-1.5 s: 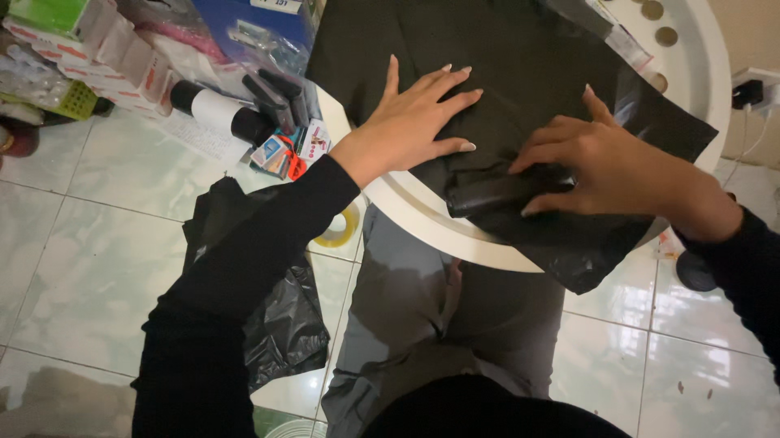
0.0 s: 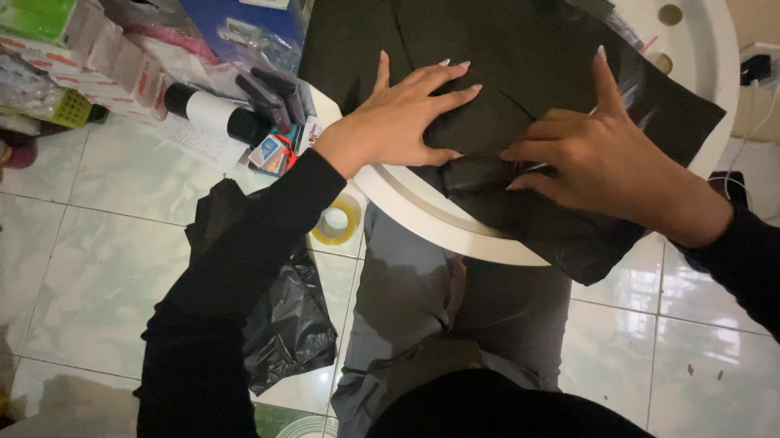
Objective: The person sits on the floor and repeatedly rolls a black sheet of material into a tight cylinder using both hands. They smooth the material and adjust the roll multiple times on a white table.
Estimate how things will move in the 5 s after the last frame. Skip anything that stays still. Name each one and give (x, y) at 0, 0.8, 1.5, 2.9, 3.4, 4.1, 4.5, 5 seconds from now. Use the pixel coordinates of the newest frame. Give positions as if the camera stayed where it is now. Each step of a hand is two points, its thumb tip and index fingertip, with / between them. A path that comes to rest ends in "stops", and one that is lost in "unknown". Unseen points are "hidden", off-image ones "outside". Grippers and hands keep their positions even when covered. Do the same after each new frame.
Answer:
black plastic sheet roll: (497, 178) (488, 113) (495, 156) (505, 158) (499, 149) (492, 131) (482, 120) (480, 103)
left hand: (456, 161)/(478, 87) (475, 137)/(462, 122) (452, 71)/(475, 18) (457, 79)/(459, 30) (453, 83)/(455, 33) (454, 89)/(456, 39) (450, 90)/(453, 42) (445, 71)/(445, 12)
right hand: (522, 184)/(511, 154) (502, 132)/(489, 128) (518, 169)/(500, 143) (529, 149)/(511, 144) (529, 144)/(506, 138) (514, 123)/(497, 118) (499, 122)/(499, 103) (506, 107)/(490, 88)

